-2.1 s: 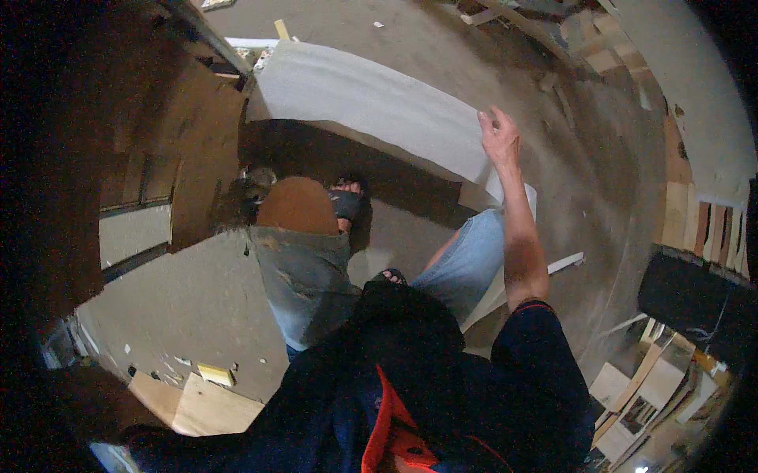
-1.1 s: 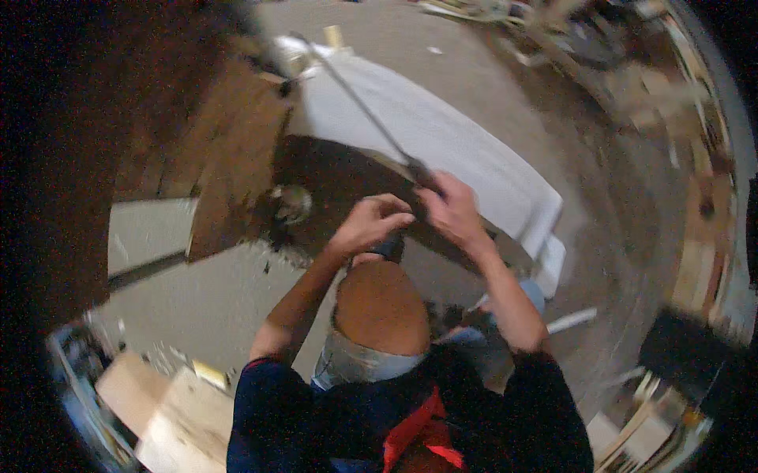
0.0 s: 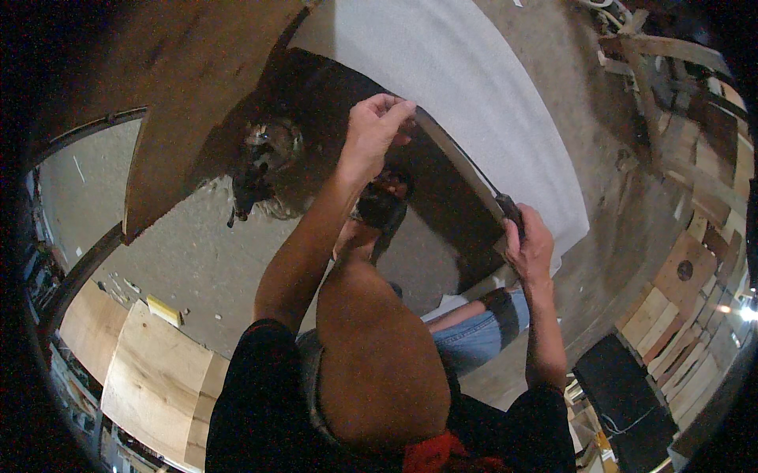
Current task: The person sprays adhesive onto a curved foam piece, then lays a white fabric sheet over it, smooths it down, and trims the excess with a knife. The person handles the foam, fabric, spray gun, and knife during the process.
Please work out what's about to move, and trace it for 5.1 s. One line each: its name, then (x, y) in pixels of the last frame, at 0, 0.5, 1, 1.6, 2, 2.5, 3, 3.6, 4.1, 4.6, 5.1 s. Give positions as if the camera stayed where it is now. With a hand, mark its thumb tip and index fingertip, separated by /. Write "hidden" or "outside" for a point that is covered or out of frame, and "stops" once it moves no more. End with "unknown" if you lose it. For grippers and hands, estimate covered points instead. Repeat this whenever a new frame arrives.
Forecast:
long knife with wooden handle: (471, 166) (465, 162) (442, 133) (438, 123) (446, 122) (430, 108) (419, 93) (412, 86) (393, 82) (440, 167) (537, 270)
narrow strip of white fabric: hidden hidden (398, 96) (378, 80) (373, 76) (354, 65) (329, 48) (332, 54) (326, 54) (344, 160) (341, 163)
left hand: (411, 101)/(409, 109) (412, 100)/(412, 108) (405, 106)/(406, 112) (377, 103)/(377, 103) (378, 71)/(380, 73) (370, 80)/(366, 83) (351, 90)/(351, 79) (332, 51)/(327, 45) (321, 55)/(321, 50) (341, 157)/(324, 144) (508, 230)/(538, 204)
right hand: (508, 221)/(515, 209) (497, 214)/(504, 198) (474, 180)/(481, 164) (473, 170)/(477, 151) (486, 175)/(490, 156) (474, 164)/(480, 144) (470, 157)/(475, 137) (464, 147)/(469, 129) (445, 148)/(450, 127) (458, 251)/(478, 229) (499, 292)/(499, 286)

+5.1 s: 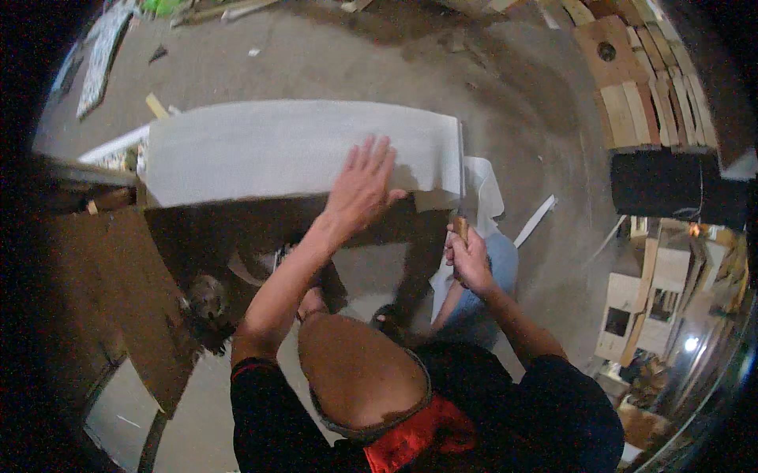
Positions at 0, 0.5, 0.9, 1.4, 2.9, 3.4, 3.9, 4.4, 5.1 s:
long knife with wooden handle: (461, 189) (483, 181) (492, 156) (484, 169) (449, 285) (435, 258) (424, 231) (425, 221) (431, 213)
left hand: (394, 190)/(390, 151) (407, 201)/(427, 161) (400, 197)/(421, 158) (419, 180)/(430, 150) (451, 178)/(459, 191) (440, 173)/(443, 176) (459, 172)/(459, 176) (459, 167)/(460, 171) (464, 166)/(462, 167)
right hand: (451, 235)/(448, 230) (450, 173)/(452, 174) (460, 166)/(464, 165) (443, 180)/(448, 181) (451, 319)/(455, 312) (435, 304)/(441, 290) (419, 268)/(427, 252) (419, 253)/(424, 240) (424, 247)/(426, 237)

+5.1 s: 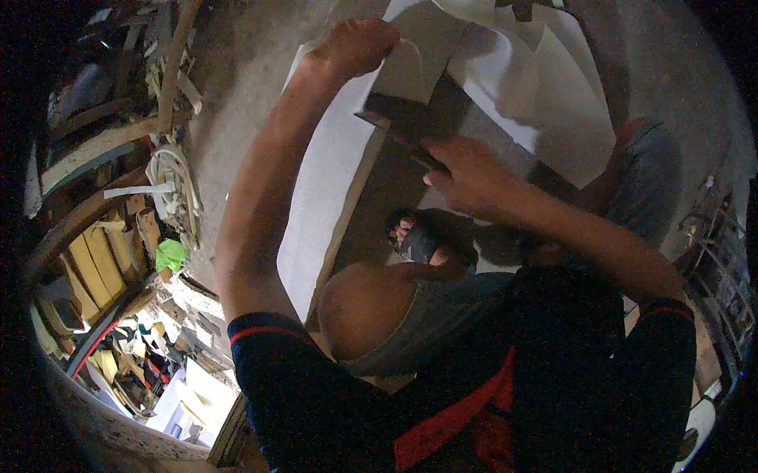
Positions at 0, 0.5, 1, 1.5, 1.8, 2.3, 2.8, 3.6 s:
long knife with wooden handle: (400, 140) (386, 143) (368, 142) (356, 132) (350, 129) (345, 134) (398, 133) (409, 121)
left hand: (373, 45)/(378, 44) (363, 34)/(363, 32) (344, 30)/(343, 24) (333, 22)/(338, 13) (324, 18)/(330, 12) (291, 9)/(285, 5) (307, 2)/outside (307, 3)/outside
right hand: (429, 180)/(429, 153) (413, 189)/(419, 158) (403, 196)/(417, 167) (392, 178)/(413, 163) (394, 186)/(409, 163) (395, 180)/(406, 156) (470, 187)/(465, 149) (425, 138)/(421, 120)

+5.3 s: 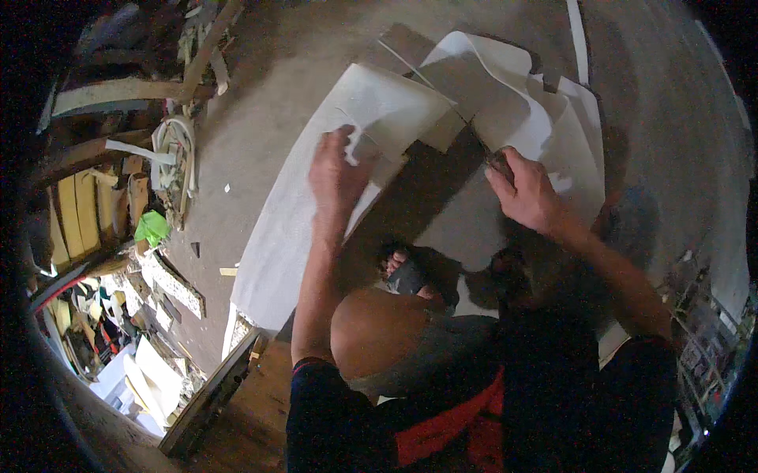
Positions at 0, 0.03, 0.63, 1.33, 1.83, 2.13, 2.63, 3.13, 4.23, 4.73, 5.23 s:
long knife with wooden handle: (444, 101) (445, 101) (509, 175) (440, 183) (439, 184) (409, 167) (528, 146) (609, 138) (710, 93) hidden hidden
bunch of loose white fabric sheets: (527, 118) (527, 118) (527, 118) (527, 118) (527, 118) (527, 118) (529, 96) (514, 117) (593, 93) (695, 238) (690, 378)
left hand: (359, 150)/(340, 126) (376, 153)/(354, 123) (373, 92)/(367, 65) (340, 47)/(338, 40) (341, 38)/(327, 38) (344, 21)/(332, 18) (274, 39)/(274, 15) (383, 161)/(390, 129) (658, 296)/(651, 187) unknown
right hand: (496, 166)/(505, 153) (495, 167)/(503, 157) (524, 224)/(533, 210) (438, 193)/(445, 175) (435, 196)/(444, 182) (414, 181)/(423, 172) (638, 178)/(639, 158) (597, 181)/(603, 177) (686, 224)/(681, 207) unknown

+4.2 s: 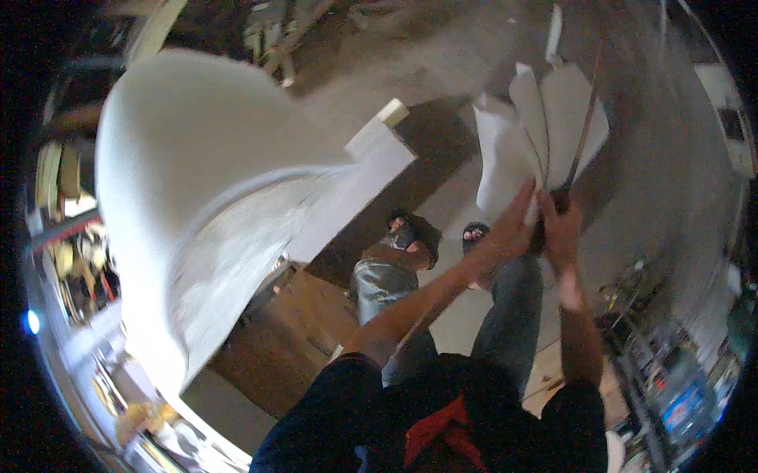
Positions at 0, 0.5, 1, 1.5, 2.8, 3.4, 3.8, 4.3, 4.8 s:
long knife with wooden handle: (583, 138) (621, 233) (644, 285) (628, 235) (511, 295) (373, 392) (304, 420) (305, 431) (283, 430)
bunch of loose white fabric sheets: (535, 136) (546, 211) (513, 272) (578, 248) (508, 310) (374, 408) (309, 436) (311, 441) (288, 438)
metal spray gun with coiled hose: hidden (365, 283) (365, 283) (365, 283) (411, 453) outside outside outside outside
left hand: (534, 227)/(528, 178) (551, 379)/(533, 306) (421, 379)/(408, 365) (392, 314)/(390, 315) (427, 457)/(422, 454) outside outside outside outside
right hand: (547, 195)/(559, 193) (562, 307)/(579, 265) (581, 330)/(592, 276) (608, 288)/(617, 262) (554, 310)/(558, 294) (398, 407)/(394, 395) (314, 430)/(313, 424) (316, 443)/(315, 439) (289, 444)/(288, 439)

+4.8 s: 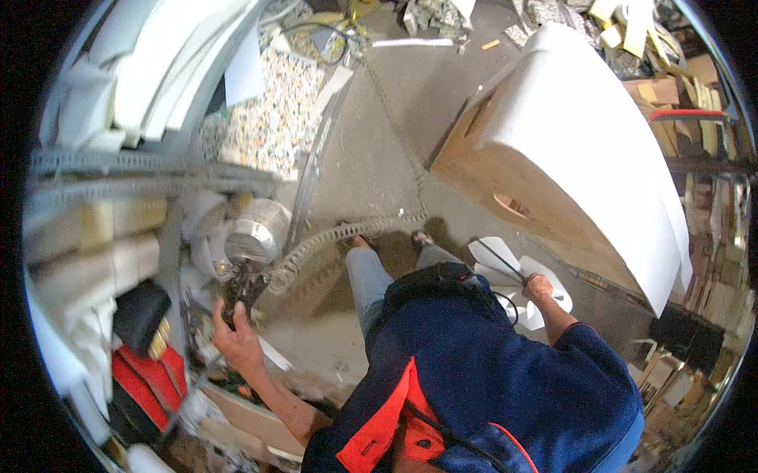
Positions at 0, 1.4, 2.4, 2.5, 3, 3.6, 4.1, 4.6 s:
long knife with wooden handle: (505, 263) (442, 51) (537, 10) (538, 12) (538, 31) (518, 19) outside outside
bunch of loose white fabric sheets: (516, 281) (424, 63) (498, 18) (497, 24) (489, 47) (483, 31) outside outside
metal spray gun with coiled hose: (252, 251) (337, 17) (389, 34) (390, 35) (391, 42) (391, 44) hidden hidden
left hand: (238, 301)/(222, 294) (323, 32)/(318, 30) (385, 45)/(380, 45) (386, 46)/(381, 47) (384, 53)/(380, 51) (395, 52)/(383, 48) outside outside
right hand: (527, 291)/(531, 284) (443, 71)/(447, 75) (519, 18)/(523, 23) (521, 19)/(526, 26) (520, 40)/(528, 45) (500, 26)/(503, 36) outside outside

